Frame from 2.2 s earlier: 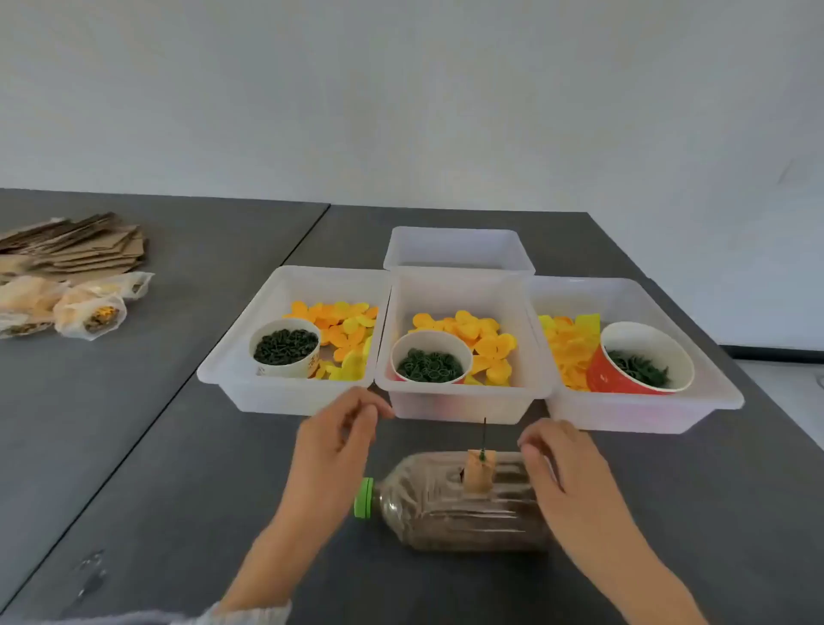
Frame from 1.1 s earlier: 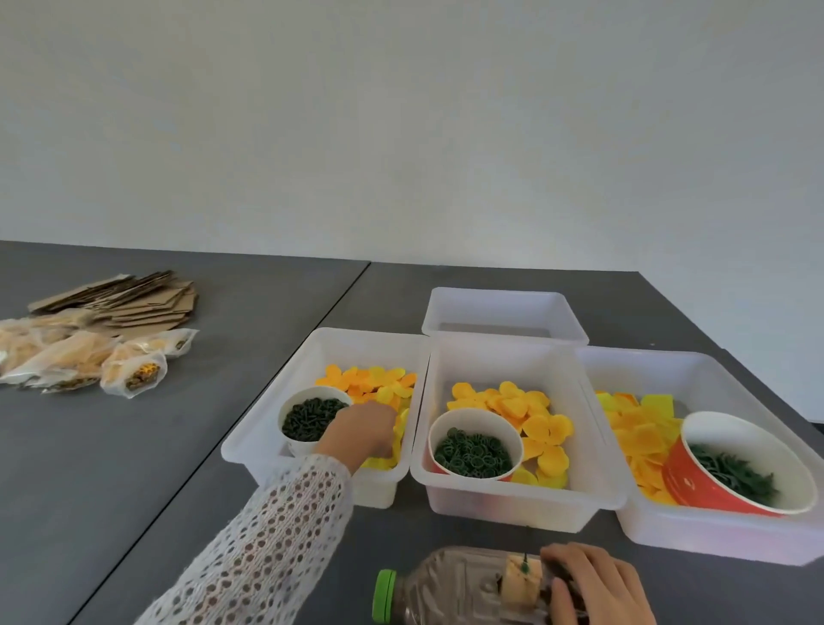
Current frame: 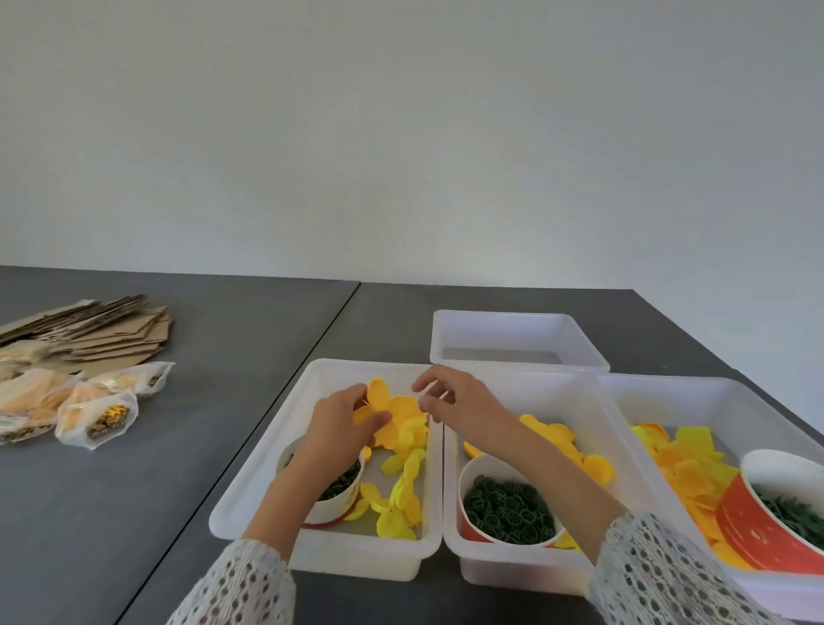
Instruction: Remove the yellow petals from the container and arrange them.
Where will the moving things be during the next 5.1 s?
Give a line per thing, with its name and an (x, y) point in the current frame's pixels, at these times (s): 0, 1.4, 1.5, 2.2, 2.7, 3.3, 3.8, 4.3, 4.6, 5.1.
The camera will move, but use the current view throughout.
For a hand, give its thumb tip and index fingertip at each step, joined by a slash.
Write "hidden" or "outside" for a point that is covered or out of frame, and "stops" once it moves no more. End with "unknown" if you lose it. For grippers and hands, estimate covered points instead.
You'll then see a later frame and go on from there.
orange-yellow four-petal fabric flower: (376, 405) (384, 421) (382, 417) (384, 425) (383, 417) (386, 417) (389, 430) (391, 432) (392, 431) (396, 425)
left hand: (384, 411)/(373, 418) (389, 422)/(392, 429) (387, 418)/(389, 427) (389, 421)/(388, 434) (388, 414)/(381, 428) (392, 416)/(368, 394) (403, 411)/(396, 423) (403, 414)/(399, 423) stops
right hand: (420, 398)/(414, 394) (404, 418)/(417, 444) (404, 410)/(417, 438) (402, 422)/(415, 438) (405, 417)/(403, 428) stops

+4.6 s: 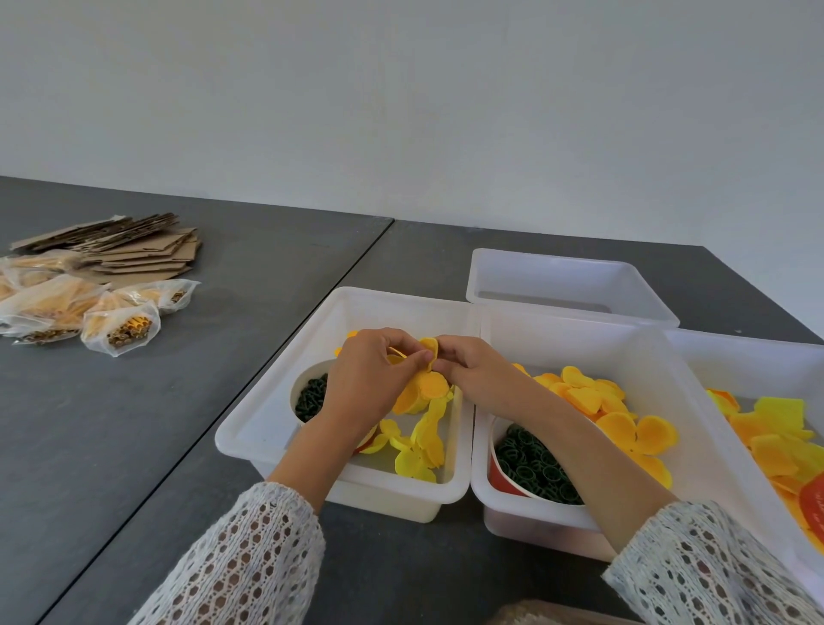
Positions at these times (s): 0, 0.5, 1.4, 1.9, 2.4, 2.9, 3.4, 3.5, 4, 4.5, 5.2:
orange-yellow four-petal fabric flower: (418, 366) (424, 359) (432, 360) (437, 347) (439, 341) (441, 338) (432, 341) (434, 342) (433, 344) (432, 341) (438, 325)
left hand: (431, 348)/(426, 357) (431, 352)/(432, 353) (430, 352)/(428, 353) (425, 341)/(421, 351) (419, 338)/(407, 348) (421, 336)/(412, 349) (433, 337)/(411, 352) (429, 338)/(412, 356) (420, 334)/(402, 356) (417, 331)/(399, 353) (408, 307)/(401, 292)
right hand: (433, 359)/(424, 365) (434, 355)/(424, 364) (439, 346)/(433, 359) (439, 343)/(434, 354) (434, 349)/(436, 344) (436, 345)/(430, 350) (441, 349)/(436, 351) (438, 346)/(435, 352) (435, 343)/(427, 344) (435, 342)/(430, 344) (445, 323)/(423, 328)

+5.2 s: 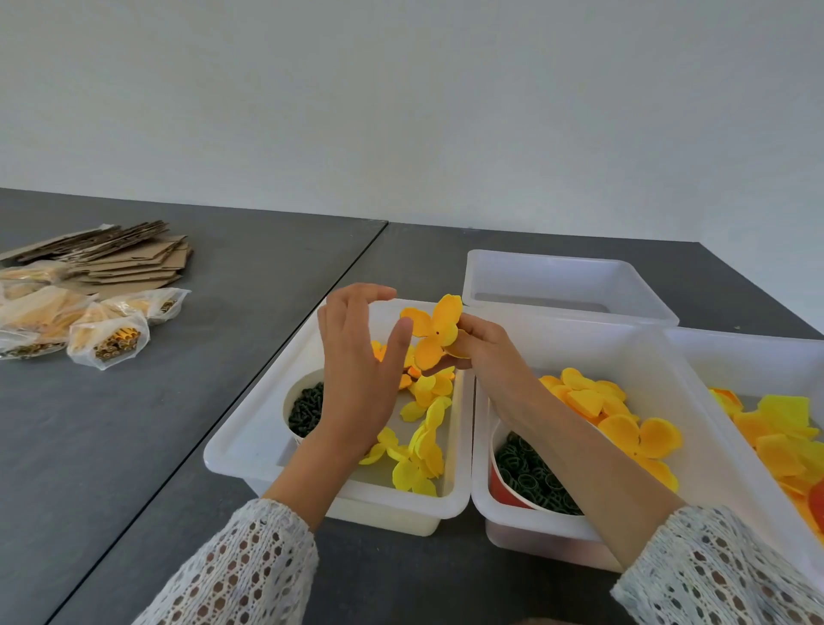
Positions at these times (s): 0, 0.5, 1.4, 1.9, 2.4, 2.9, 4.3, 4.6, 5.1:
orange-yellow four-petal fabric flower: (434, 330) (437, 334) (427, 345) (439, 351) (438, 350) (424, 358) stops
lemon-yellow four-petal fabric flower: (425, 339) (440, 340) (423, 349) (417, 345) (420, 347) (418, 358) stops
left hand: (402, 313)/(395, 298) (444, 341)/(435, 338) (438, 355)/(410, 360) (432, 345)/(406, 358) (429, 349)/(414, 359) (430, 353)/(422, 354) (421, 347)/(423, 349) (416, 348)/(415, 355) (409, 350)/(409, 358)
right hand: (441, 328)/(419, 334) (447, 336)/(429, 348) (431, 325)/(417, 360) (431, 341)/(424, 340) (432, 358)/(424, 341) (439, 357)/(424, 370) stops

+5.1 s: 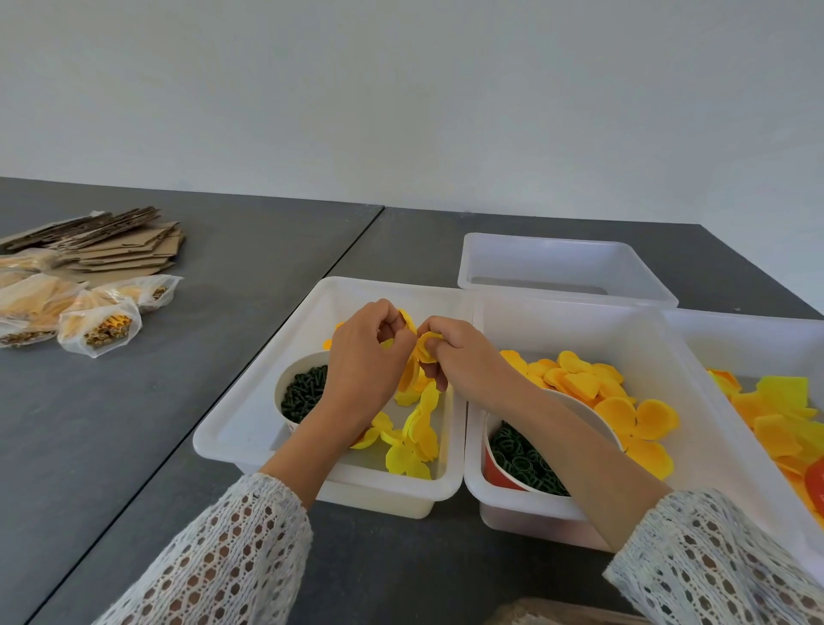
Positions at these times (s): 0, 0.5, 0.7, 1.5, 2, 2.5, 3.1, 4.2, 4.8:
orange-yellow four-petal fabric flower: (417, 345) (422, 342) (421, 341) (418, 322) (424, 324) (431, 323) (427, 333) (413, 321) (403, 313)
lemon-yellow four-petal fabric flower: (414, 347) (419, 349) (413, 346) hidden hidden (458, 324) (450, 327) (423, 313) (426, 305)
left hand: (401, 333)/(402, 341) (409, 333)/(420, 336) (391, 315)/(412, 315) (419, 320)/(424, 345) (435, 322)/(438, 334) (449, 339)/(452, 306) (419, 336)/(446, 337) (400, 329)/(395, 321) (416, 321)/(415, 319)
right hand: (431, 336)/(417, 352) (441, 339)/(427, 351) (444, 336)/(428, 351) (415, 314)/(439, 319) (419, 309)/(443, 322) (429, 307)/(440, 307) (424, 319)/(428, 323) (433, 322)/(430, 318) (431, 320)/(426, 319)

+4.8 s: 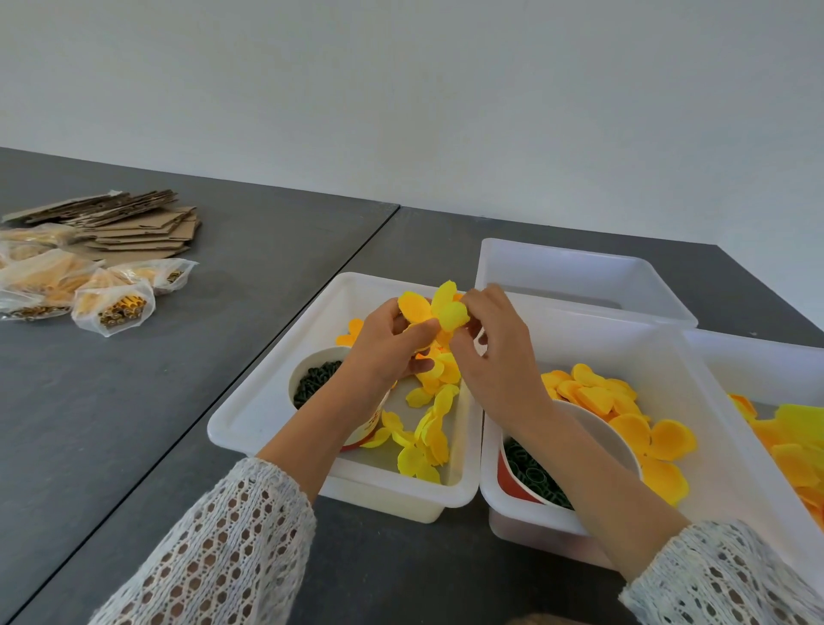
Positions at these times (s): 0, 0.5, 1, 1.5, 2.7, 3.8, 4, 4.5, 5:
orange-yellow four-petal fabric flower: (424, 314) (430, 327) (419, 323) (402, 326) (369, 307) (428, 324) (427, 326) (377, 309) (383, 304)
lemon-yellow four-petal fabric flower: (448, 308) (460, 319) (464, 320) (451, 325) (441, 302) (468, 323) (469, 326) (462, 330) (409, 404)
left hand: (437, 323)/(435, 321) (446, 328)/(436, 321) (429, 330)/(408, 332) (411, 318)/(390, 334) (368, 294)/(362, 322) (444, 322)/(425, 331) (443, 324)/(432, 326) (378, 320)/(368, 337) (407, 300)/(395, 317)
right hand: (453, 323)/(448, 322) (436, 326)/(446, 333) (448, 321)/(454, 328) (437, 325)/(445, 335) (454, 300)/(450, 312) (452, 312)/(461, 330) (456, 314)/(458, 336) (448, 327)/(448, 351) (445, 350)/(424, 321)

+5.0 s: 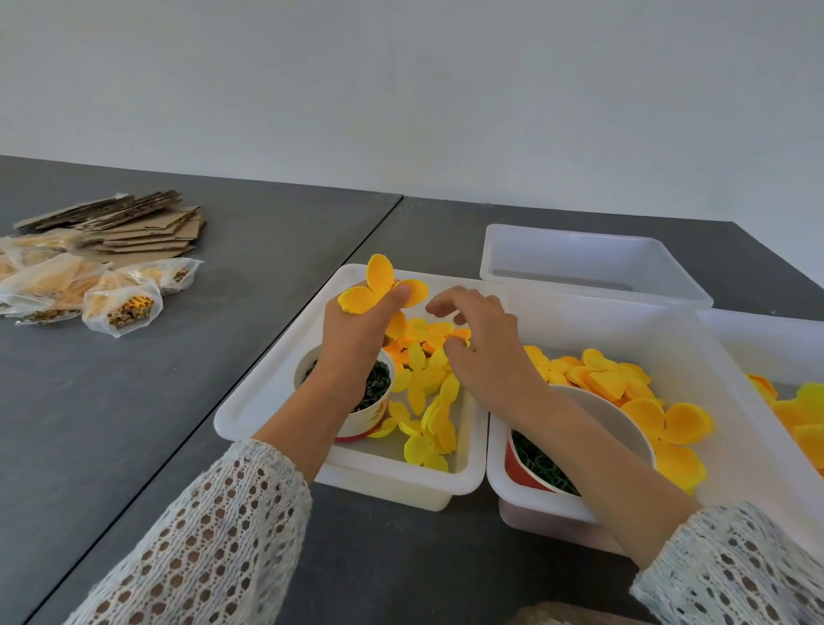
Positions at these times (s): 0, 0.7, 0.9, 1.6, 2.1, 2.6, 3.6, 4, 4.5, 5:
orange-yellow four-petal fabric flower: (384, 294) (413, 310) (415, 314) (413, 296) (419, 295) (427, 284) (423, 245) (422, 278) (424, 294) (437, 304)
left hand: (409, 289)/(396, 307) (432, 298)/(437, 316) (433, 303)/(436, 324) (444, 292)/(430, 313) (434, 284)/(421, 325) (449, 277)/(447, 334) (457, 236)/(436, 315) (454, 274)/(437, 327) (443, 288)/(443, 338) (464, 296)/(470, 354)
right hand: (448, 338)/(427, 310) (450, 305)/(442, 343) (453, 309)/(445, 348) (428, 301)/(445, 345) (435, 309)/(432, 354) (450, 299)/(458, 341) (458, 263)/(436, 321) (452, 293)/(479, 358) (457, 306)/(472, 353) (477, 314)/(483, 358)

